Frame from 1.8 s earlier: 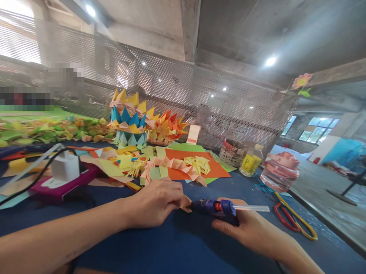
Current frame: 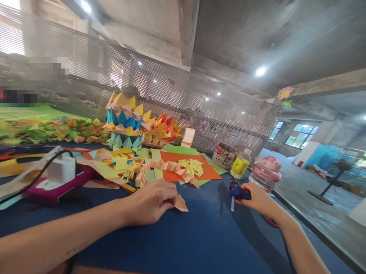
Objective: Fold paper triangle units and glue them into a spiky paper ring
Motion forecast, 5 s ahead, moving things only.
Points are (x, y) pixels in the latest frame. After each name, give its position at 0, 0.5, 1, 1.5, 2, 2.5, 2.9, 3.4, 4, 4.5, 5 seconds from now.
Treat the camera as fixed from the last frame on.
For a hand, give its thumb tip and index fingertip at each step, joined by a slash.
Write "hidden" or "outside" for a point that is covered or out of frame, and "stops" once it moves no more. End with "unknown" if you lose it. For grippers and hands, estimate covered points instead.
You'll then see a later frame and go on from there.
peach spiky paper ring: (169, 178) (167, 178) (169, 177) (170, 177) (168, 182) (174, 180) (180, 182) (179, 186) (176, 184) stops
left hand: (172, 201)/(172, 208) (171, 201)/(170, 207) (170, 202)/(167, 206) (169, 202)/(168, 206) (171, 200)/(171, 205) (171, 196)/(172, 203) (173, 194)/(176, 201) (172, 203)/(173, 206) (172, 200)/(169, 203) (173, 200)/(172, 204) (175, 199)/(173, 203)
right hand: (236, 198)/(241, 195) (236, 193)/(236, 187) (199, 182)/(186, 176) (197, 179)/(187, 180) (201, 194)/(184, 196) (202, 186)/(189, 189) (208, 187)/(198, 192) (194, 207)/(186, 200) (189, 209)/(191, 210) (187, 201)/(189, 203) (183, 199)/(189, 207)

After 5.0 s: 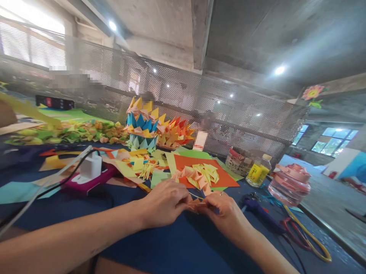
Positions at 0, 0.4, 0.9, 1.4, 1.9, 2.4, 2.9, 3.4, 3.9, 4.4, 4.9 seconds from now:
left hand: (189, 205)/(187, 208) (189, 202)/(185, 208) (189, 202)/(186, 207) (188, 204)/(188, 207) (187, 204)/(189, 208) (188, 207)/(192, 211) (186, 206)/(189, 210) (189, 206)/(199, 199) (189, 203)/(196, 203) (191, 208)/(197, 201) (186, 211)/(186, 218)
right hand: (197, 205)/(203, 214) (200, 202)/(204, 213) (200, 206)/(203, 215) (199, 205)/(202, 210) (199, 207)/(199, 213) (201, 207)/(200, 214) (200, 208)/(201, 215) (200, 207)/(200, 214) (196, 214)/(199, 213) (197, 212)/(196, 215) (197, 214)/(197, 221)

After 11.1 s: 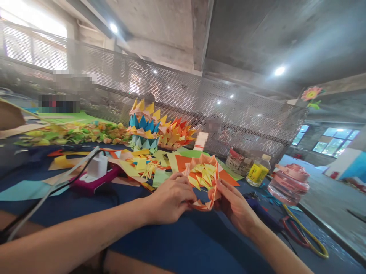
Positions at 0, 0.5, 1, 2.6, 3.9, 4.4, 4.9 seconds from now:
peach spiky paper ring: (201, 183) (193, 193) (195, 189) (209, 171) (213, 174) (215, 175) (214, 177)
left hand: (193, 208)/(194, 207) (193, 198)/(199, 192) (189, 189)/(189, 195) (196, 182)/(199, 180) (189, 168)/(193, 167) (194, 176)/(198, 175) unknown
right hand: (215, 181)/(217, 194) (210, 193)/(203, 189) (212, 189)/(205, 188) (221, 179)/(218, 182) (220, 190)/(217, 192) (220, 188)/(219, 200) (216, 195)/(215, 201)

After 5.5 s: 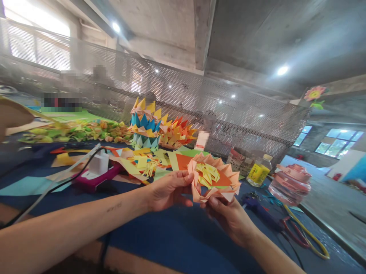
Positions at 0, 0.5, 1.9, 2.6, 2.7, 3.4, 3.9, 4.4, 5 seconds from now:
peach spiky paper ring: (213, 179) (216, 183) (208, 169) (196, 177) (194, 178) (185, 168) (178, 163) (181, 167) (184, 161)
left hand: (199, 176)/(198, 185) (199, 179)/(195, 187) (187, 164)/(189, 170) (186, 163)/(181, 170) (184, 167)/(179, 170) (166, 164)/(169, 161) (161, 163)/(163, 152) (166, 167)/(167, 157) (168, 162)/(168, 153)
right hand: (209, 197)/(204, 199) (205, 208)/(202, 211) (219, 192)/(214, 191) (213, 180)/(210, 193) (211, 182)/(207, 194) (208, 184)/(206, 182) (204, 193)/(201, 190) (206, 192)/(202, 192) (196, 183)/(197, 184)

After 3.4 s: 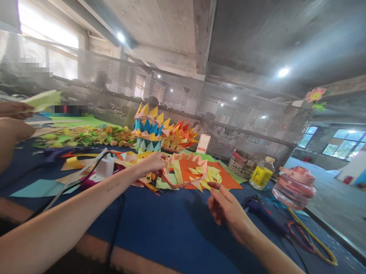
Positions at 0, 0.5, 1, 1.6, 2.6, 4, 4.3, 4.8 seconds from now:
blue hot glue gun: (259, 209) (259, 209) (259, 209) (259, 209) (259, 209) (259, 209) (264, 187) (214, 188)
peach spiky paper ring: (186, 170) (180, 167) (183, 169) (185, 164) (195, 206) stops
yellow folded paper triangle: hidden hidden hidden (200, 179) (205, 169) (187, 178) (185, 176) (182, 174)
left hand: (168, 167)/(171, 164) (164, 167)/(165, 155) (168, 170)/(169, 160) (170, 165)/(170, 156) (198, 178)/(196, 174) (193, 174)/(190, 177) (190, 172)/(187, 173) (186, 166)/(184, 172)
right hand: (210, 186)/(208, 185) (205, 195)/(202, 193) (207, 195)/(203, 194) (198, 186)/(199, 187) (207, 174)/(205, 177) (263, 217)/(264, 215) (255, 190)/(256, 189) (205, 194)/(205, 189)

